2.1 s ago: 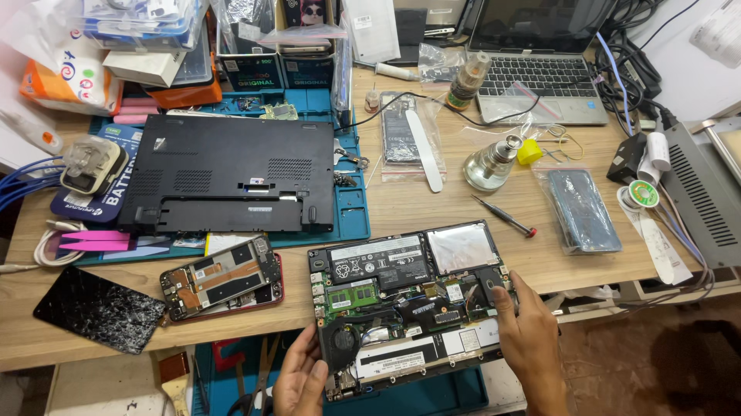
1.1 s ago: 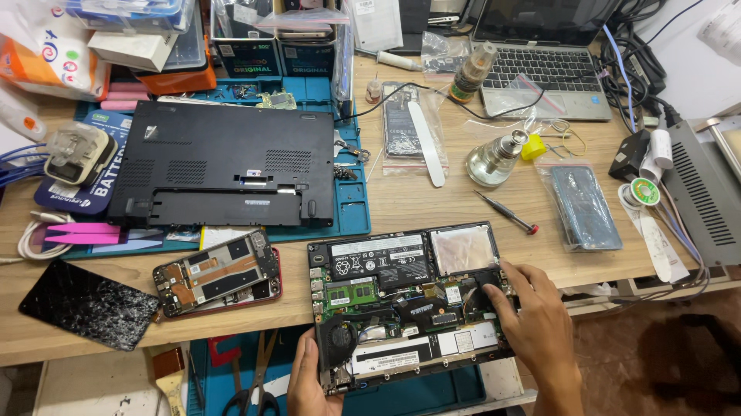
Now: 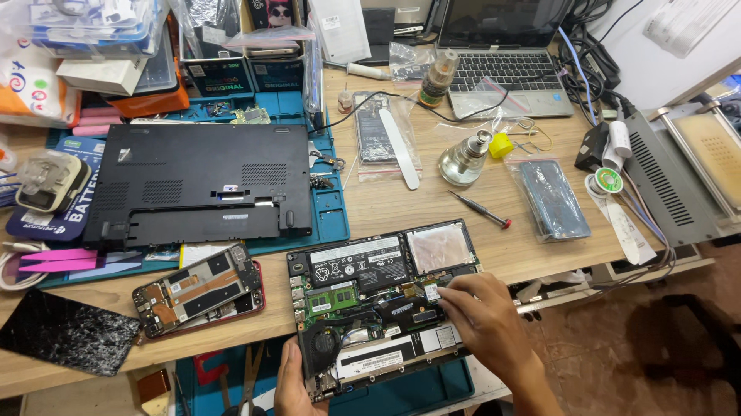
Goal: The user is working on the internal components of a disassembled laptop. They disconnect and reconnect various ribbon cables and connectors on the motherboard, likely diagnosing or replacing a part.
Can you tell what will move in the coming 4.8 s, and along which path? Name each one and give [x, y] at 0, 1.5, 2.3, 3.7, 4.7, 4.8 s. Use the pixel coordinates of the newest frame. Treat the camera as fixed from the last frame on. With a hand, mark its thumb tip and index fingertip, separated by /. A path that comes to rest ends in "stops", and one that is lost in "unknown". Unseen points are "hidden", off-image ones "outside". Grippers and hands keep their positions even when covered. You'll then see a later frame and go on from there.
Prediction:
left hand: [290, 350]/[293, 347] [292, 350]/[311, 337] stops
right hand: [443, 308]/[440, 296] [421, 293]/[423, 293] [411, 284]/[416, 281] [419, 293]/[417, 293] [418, 296]/[413, 299] [416, 298]/[412, 298]

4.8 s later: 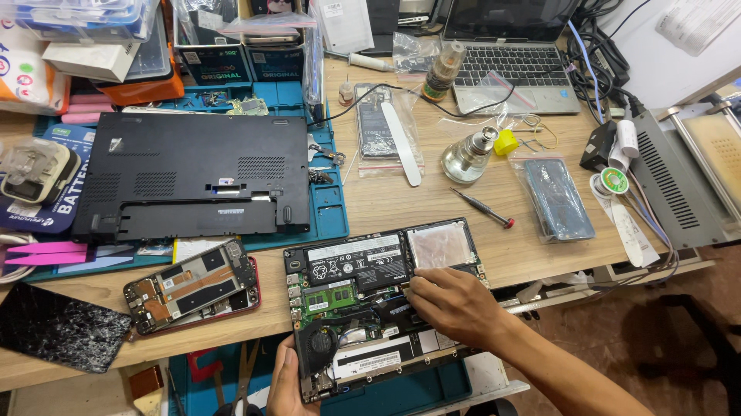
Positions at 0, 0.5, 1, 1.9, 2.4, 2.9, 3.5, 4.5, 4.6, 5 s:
left hand: [289, 349]/[302, 337] [291, 350]/[306, 334] [290, 351]/[307, 335] [289, 346]/[303, 334] [305, 368]/[293, 341] [398, 294]/[392, 279] [408, 284]/[396, 279] [407, 282]/[398, 276] stops
right hand: [415, 299]/[411, 299] [412, 299]/[414, 298] [415, 297]/[412, 298] [409, 272]/[411, 281] [411, 269]/[415, 276] [412, 271]/[416, 273] [420, 264]/[417, 265] [429, 279]/[426, 276] [423, 292]/[423, 286] [415, 292]/[414, 290]

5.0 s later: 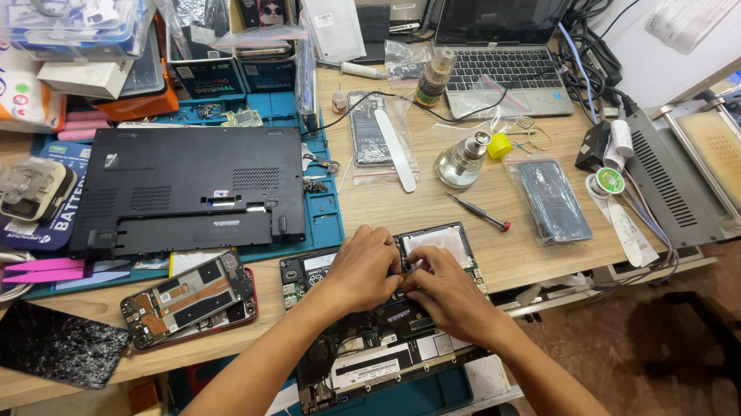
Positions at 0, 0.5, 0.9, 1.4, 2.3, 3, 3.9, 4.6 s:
thin white cotton swab stick: hidden hidden hidden hidden hidden hidden [377, 213] [409, 257]
left hand: [400, 287]/[393, 285] [398, 286]/[392, 283] [400, 287]/[394, 285] [398, 290]/[392, 290] [403, 294]/[397, 285] [404, 292]/[397, 280] [378, 245]/[352, 217] [406, 267]/[406, 262]
right hand: [412, 299]/[411, 297] [409, 300]/[414, 297] [415, 302]/[408, 301] [407, 291]/[409, 284] [411, 281]/[412, 280] [348, 190]/[349, 194] [386, 220]/[381, 215] [423, 264]/[415, 264]

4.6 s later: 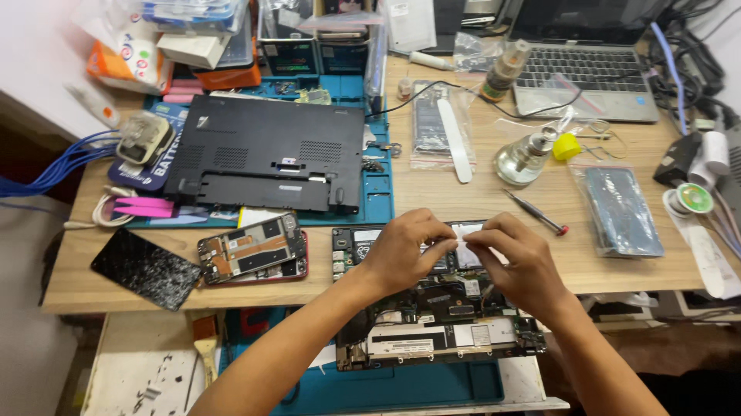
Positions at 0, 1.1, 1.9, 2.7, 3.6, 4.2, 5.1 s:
black-handled scissors: hidden hidden [238, 410] [238, 410] [275, 371] [287, 372] outside
thin white cotton swab stick: [460, 239] [391, 274] [382, 294] [315, 319] [214, 380] outside outside
left hand: [456, 249]/[456, 244] [391, 279]/[379, 293] [381, 306]/[363, 317] [322, 328]/[312, 356] [222, 388]/[226, 376] outside outside
right hand: [473, 248]/[465, 246] [400, 282]/[402, 283] [395, 317]/[389, 305] [320, 326]/[324, 326] [281, 408]/[285, 411] [312, 404]/[301, 371] outside

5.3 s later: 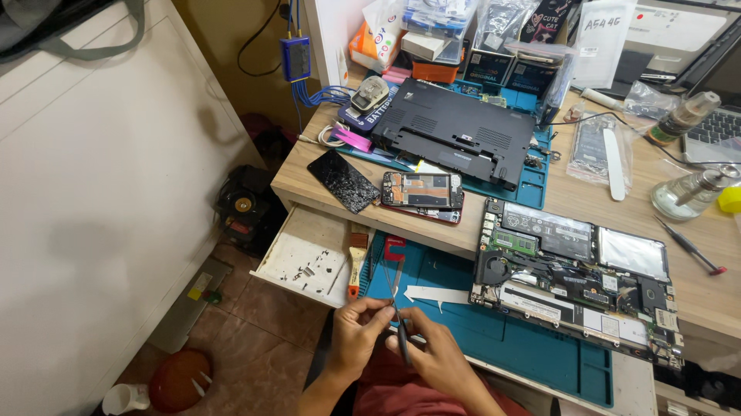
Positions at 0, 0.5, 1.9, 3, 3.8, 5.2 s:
black-handled scissors: [401, 329] [402, 326] [415, 297] [466, 298] stops
thin white cotton swab stick: [391, 300] [391, 297] [396, 306] [680, 269] [627, 251] [619, 248]
left hand: [394, 316]/[396, 312] [392, 312]/[394, 300] [387, 295]/[384, 290] [603, 278]/[612, 253] [598, 260]/[596, 247] [599, 259]/[595, 247]
right hand: [389, 343]/[388, 327] [391, 342]/[396, 334] [425, 334]/[431, 314] [677, 292]/[678, 286] [628, 272]/[626, 269] [635, 269]/[631, 266]

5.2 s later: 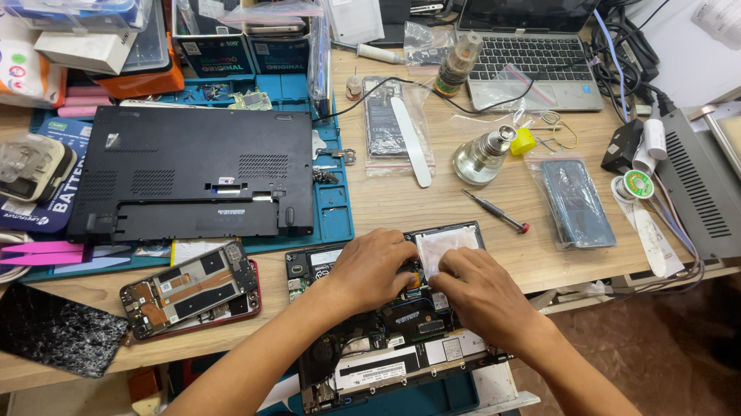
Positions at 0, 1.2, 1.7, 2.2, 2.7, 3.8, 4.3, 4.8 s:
thin white cotton swab stick: [425, 287] [423, 288] [423, 288] hidden hidden [505, 252] stops
left hand: [416, 284]/[410, 269] [414, 285]/[413, 268] [418, 286]/[413, 269] [416, 300]/[416, 269] [416, 296]/[415, 269] [416, 292]/[414, 275] [336, 279]/[334, 249] outside/[279, 378]
right hand: [450, 290]/[444, 291] [435, 293]/[440, 298] [432, 288]/[440, 295] [433, 292]/[434, 296] [428, 295]/[435, 293] [415, 368]/[420, 308] [531, 276]/[519, 242] [378, 297]/[384, 245]

